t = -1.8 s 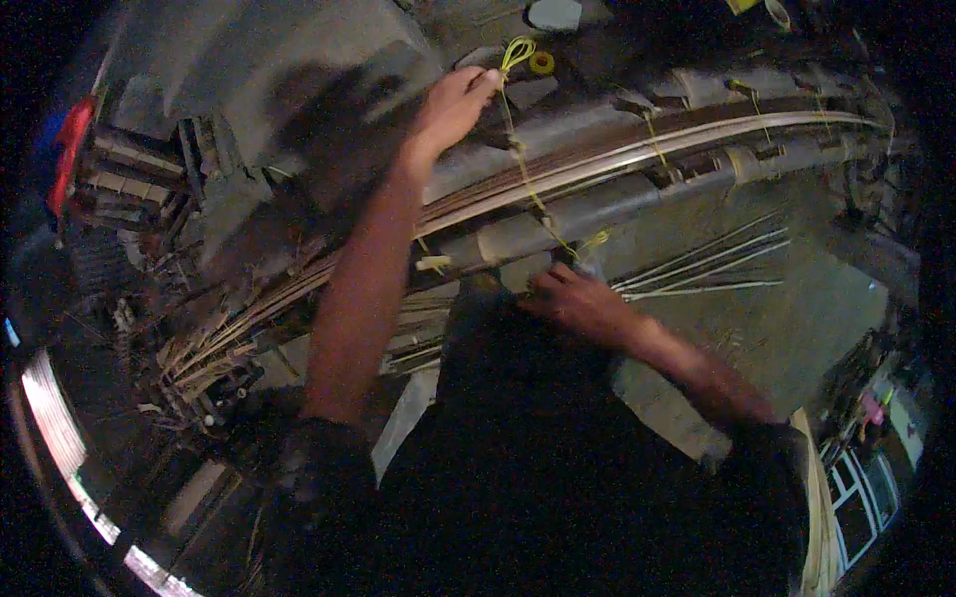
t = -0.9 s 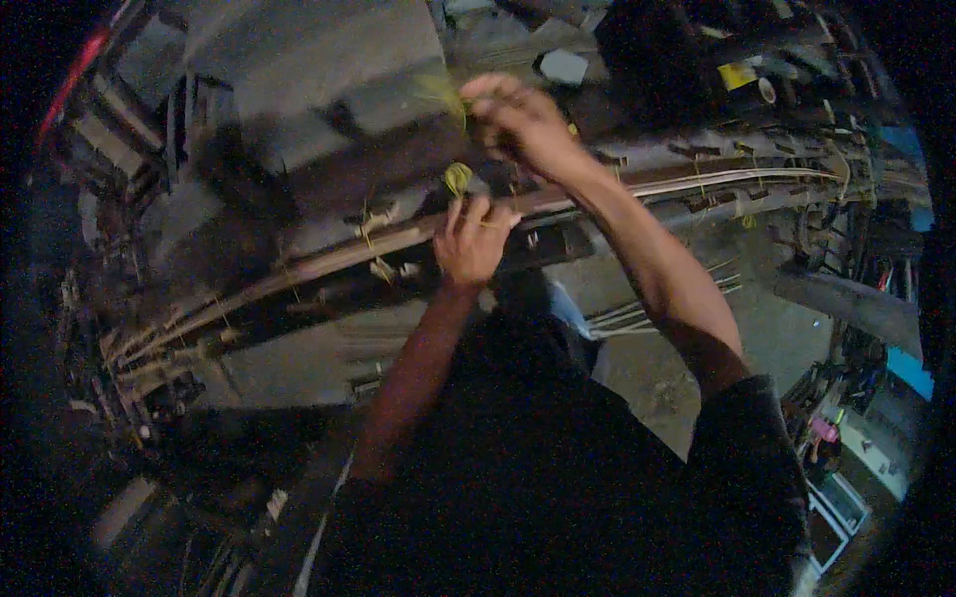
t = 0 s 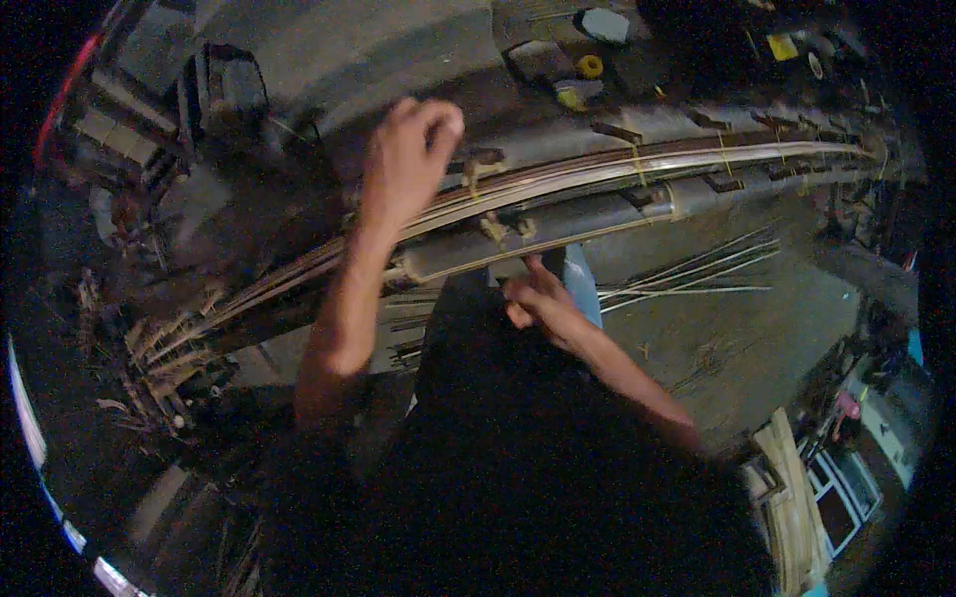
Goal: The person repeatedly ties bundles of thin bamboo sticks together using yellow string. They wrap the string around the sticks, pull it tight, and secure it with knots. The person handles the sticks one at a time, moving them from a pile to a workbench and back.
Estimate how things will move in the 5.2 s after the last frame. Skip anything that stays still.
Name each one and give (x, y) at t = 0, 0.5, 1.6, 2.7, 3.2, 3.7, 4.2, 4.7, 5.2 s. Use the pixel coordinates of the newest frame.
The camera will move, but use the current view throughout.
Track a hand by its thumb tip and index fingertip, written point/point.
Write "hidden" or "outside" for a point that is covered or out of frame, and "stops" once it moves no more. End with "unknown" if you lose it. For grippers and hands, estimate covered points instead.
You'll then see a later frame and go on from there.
yellow string: (481, 201) (367, 158) (479, 200) (479, 200) hidden hidden hidden hidden hidden
yellow string: hidden (373, 242) (419, 234) (366, 244) (409, 232) (409, 232) (409, 232) (409, 232) hidden
yellow string: hidden hidden hidden hidden hidden (220, 330) (220, 330) (203, 345) (184, 362)
left hand: (459, 121)/(452, 115) (471, 209)/(459, 205) (335, 182)/(338, 173) (340, 145)/(348, 173) (244, 242)/(249, 230) (281, 289)/(272, 278) (269, 289)/(270, 286) (250, 193)/(262, 202) (221, 332)/(221, 322)
right hand: (510, 300)/(506, 265) (374, 74)/(415, 78) (417, 313)/(423, 280) (386, 339)/(374, 327) (401, 347)/(398, 335) (197, 353)/(200, 339) (266, 364)/(267, 354) (307, 365)/(283, 351) (195, 391)/(193, 370)

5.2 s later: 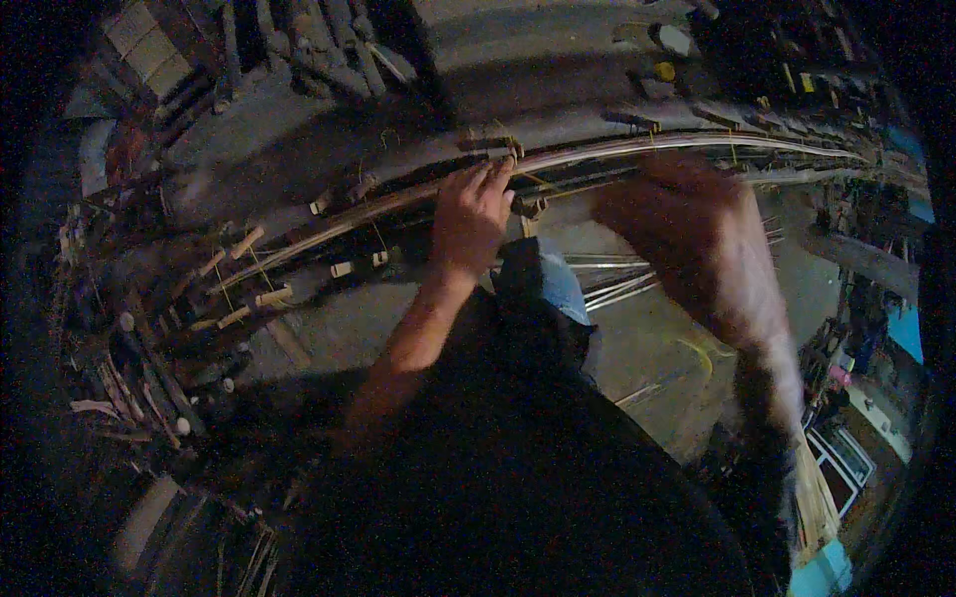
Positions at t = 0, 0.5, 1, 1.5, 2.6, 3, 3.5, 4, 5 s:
yellow string: (545, 187) (466, 169) (503, 186) hidden (521, 174) (521, 174) (521, 174) hidden hidden
yellow string: (378, 236) (378, 236) (354, 242) (319, 253) (376, 152) (375, 228) (373, 217) stops
yellow string: (264, 272) (264, 272) (264, 272) (264, 272) (264, 272) (264, 272) (291, 258) (326, 242) (277, 254)
left hand: (517, 189)/(510, 177) (497, 181)/(493, 179) (514, 88)/(501, 100) (379, 224)/(371, 201) (379, 215)/(380, 210) (342, 169)/(364, 189) (276, 110)/(281, 111) (288, 271)/(291, 256) (234, 200)/(253, 198)
right hand: (604, 232)/(594, 197) (505, 149)/(503, 147) (491, 293)/(476, 272) (357, 307)/(365, 282) (328, 72)/(332, 79) (365, 328)/(373, 327) (320, 240)/(314, 228) (315, 320)/(319, 314) (309, 346)/(314, 343)

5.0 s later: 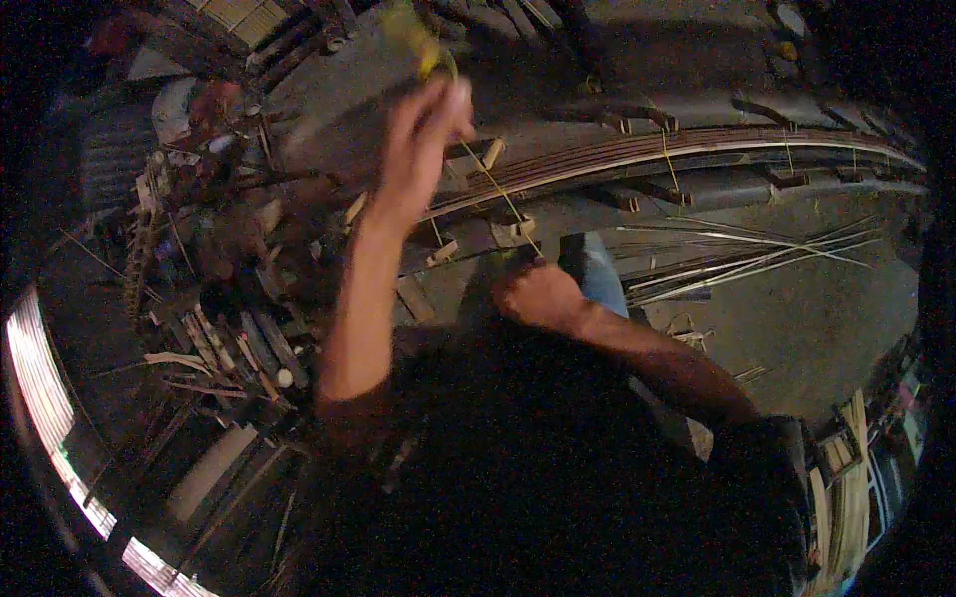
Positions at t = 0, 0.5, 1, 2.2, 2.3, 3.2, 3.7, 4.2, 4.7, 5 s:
long thin bamboo stick: hidden hidden hidden hidden hidden (752, 266) (759, 264) (883, 283) hidden (871, 136)
yellow string: (496, 187) (489, 141) hidden hidden hidden hidden hidden hidden hidden hidden
yellow string: (436, 233) (436, 233) (340, 239) (535, 303) (548, 308) hidden hidden hidden hidden hidden
left hand: (469, 98)/(484, 104) (394, 78)/(401, 87) (447, 202)/(448, 186) (384, 70)/(378, 81) (355, 70)/(352, 73) (857, 200)/(855, 189) (747, 227)/(740, 224) (737, 302)/(730, 303) (831, 202)/(825, 181) (634, 107)/(632, 86)
right hand: (516, 306)/(519, 303) (470, 214)/(449, 193) (436, 333)/(429, 292) (472, 337)/(477, 329) (539, 433)/(539, 410) (708, 269)/(703, 272) (727, 263)/(725, 263) (864, 285)/(855, 282) (823, 251)/(835, 251) (727, 262)/(730, 266)

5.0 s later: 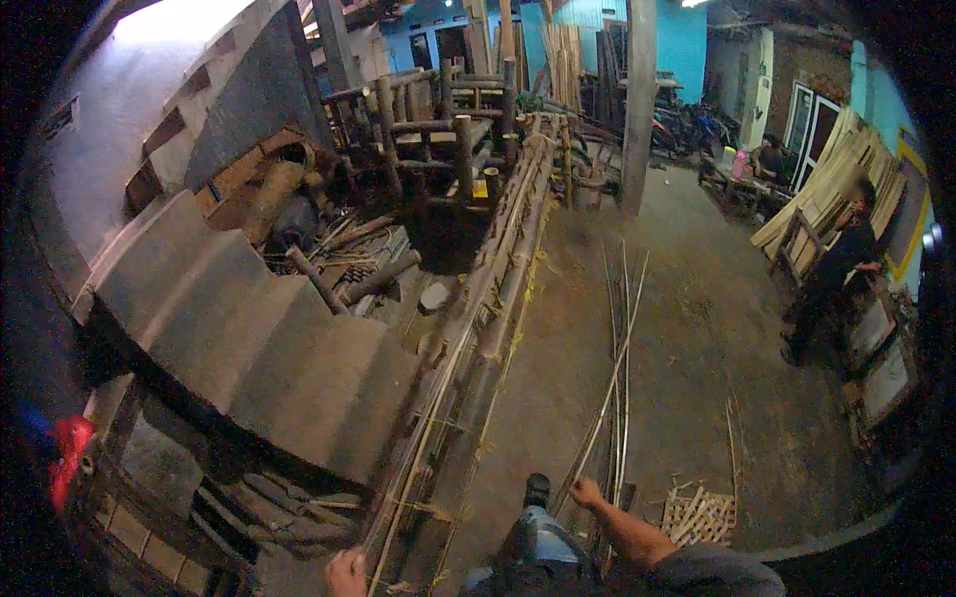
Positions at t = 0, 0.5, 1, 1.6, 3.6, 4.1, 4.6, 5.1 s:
long thin bamboo stick: (448, 366) (463, 323) (494, 286) (494, 286) (514, 241) (511, 205) (521, 184) (520, 194)
yellow string: hidden hidden hidden hidden (508, 139) (529, 170) (522, 169) (520, 152)
left hand: (362, 560)/(357, 550) (385, 492)/(373, 485) (525, 290)/(525, 286) (496, 159)/(497, 162) (526, 172)/(522, 172) (519, 162)/(518, 166) (495, 172)/(490, 179) (529, 163)/(525, 163)
right hand: (565, 492)/(573, 487) (594, 500)/(598, 503) (595, 339)/(600, 341) (611, 276)/(613, 283) (511, 146)/(505, 149) (549, 192)/(545, 197) (563, 171)/(556, 171) (549, 154)/(546, 158)

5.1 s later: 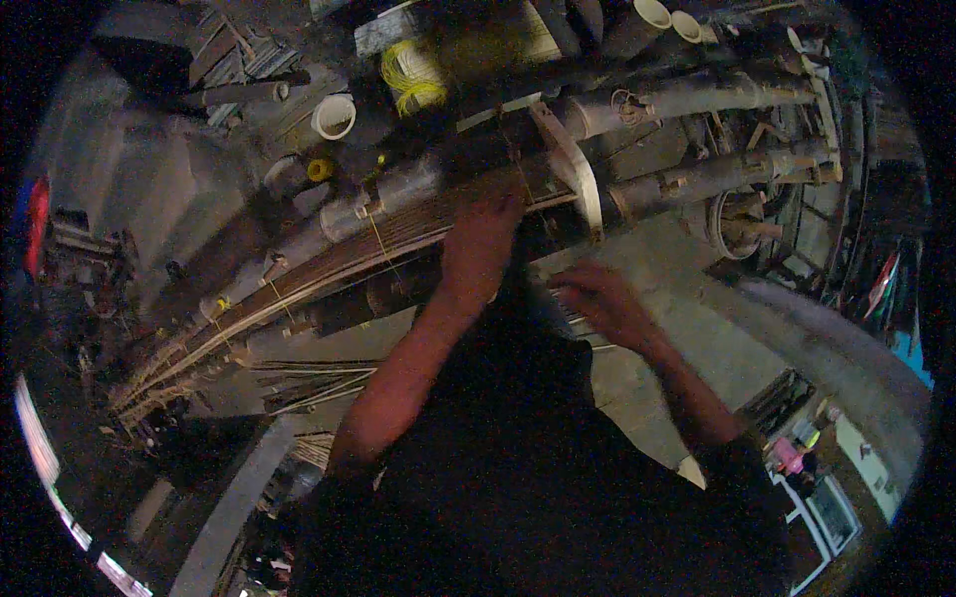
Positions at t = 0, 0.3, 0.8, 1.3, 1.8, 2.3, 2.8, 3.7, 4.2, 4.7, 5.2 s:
long thin bamboo stick: (321, 294) (322, 285) (259, 315) (259, 315) (259, 315) (246, 318) (282, 308) (253, 318) (290, 299) stops
yellow string: (530, 201) (407, 188) (526, 226) (473, 104) (507, 198) (507, 198) (507, 198) hidden hidden hidden hidden
yellow string: (279, 298) (279, 298) (279, 298) (279, 298) (279, 298) (301, 270) (291, 293) (273, 307) (262, 316) stops
yellow string: (210, 334) (210, 334) (210, 334) (210, 334) (210, 334) (210, 334) (210, 334) (197, 338) (243, 342) (251, 318) (219, 336)
left hand: (511, 215)/(514, 193) (528, 212)/(517, 190) (541, 199)/(532, 198) (441, 90)/(446, 100) (268, 272)/(270, 259) (309, 300)/(308, 294) (251, 193)/(276, 199) (256, 330)/(257, 325) (217, 336)/(228, 332) (191, 259)/(194, 244) (165, 378)/(169, 369)
right hand: (563, 292)/(557, 273) (424, 172)/(377, 150) (509, 309)/(497, 294) (564, 211)/(557, 176) (348, 359)/(354, 336) (253, 236)/(267, 213) (342, 377)/(334, 363) (143, 354)/(144, 328) (268, 387)/(266, 380) (259, 353)/(265, 346) (235, 339)/(238, 321)

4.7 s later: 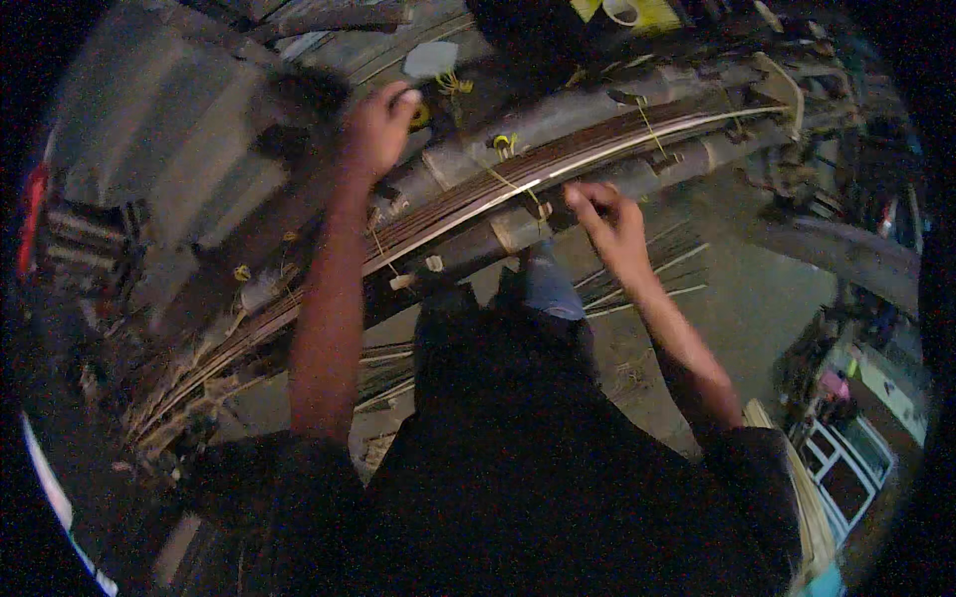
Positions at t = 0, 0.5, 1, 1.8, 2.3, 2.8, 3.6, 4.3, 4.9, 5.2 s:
long thin bamboo stick: (456, 216) (456, 216) (456, 216) (456, 216) (385, 250) (436, 224) (408, 245) (409, 233) (383, 258) (383, 258)
yellow string: (511, 182) (523, 171) (535, 186) (521, 180) stops
yellow string: (381, 251) (381, 251) (381, 251) (381, 251) (338, 290) (371, 253) (293, 362) stops
yellow string: (295, 296) (295, 296) (295, 296) (295, 296) (295, 296) (295, 296) (369, 254) (224, 304) (325, 287) (340, 286)
left hand: (412, 96)/(402, 88) (368, 252)/(378, 237) (549, 100)/(530, 105) (339, 162)/(333, 145) (404, 242)/(395, 225) (397, 253)/(392, 251) (322, 128)/(328, 134) (352, 282)/(346, 272) (296, 181)/(313, 199) (280, 185)/(282, 185)
right hand: (571, 205)/(568, 202) (571, 170)/(579, 146) (566, 229)/(563, 244) (551, 131)/(552, 146) (320, 274)/(339, 243) (415, 314)/(400, 303) (687, 389)/(692, 375) (230, 262)/(254, 230) (373, 371)/(378, 365) (368, 410)/(339, 384)

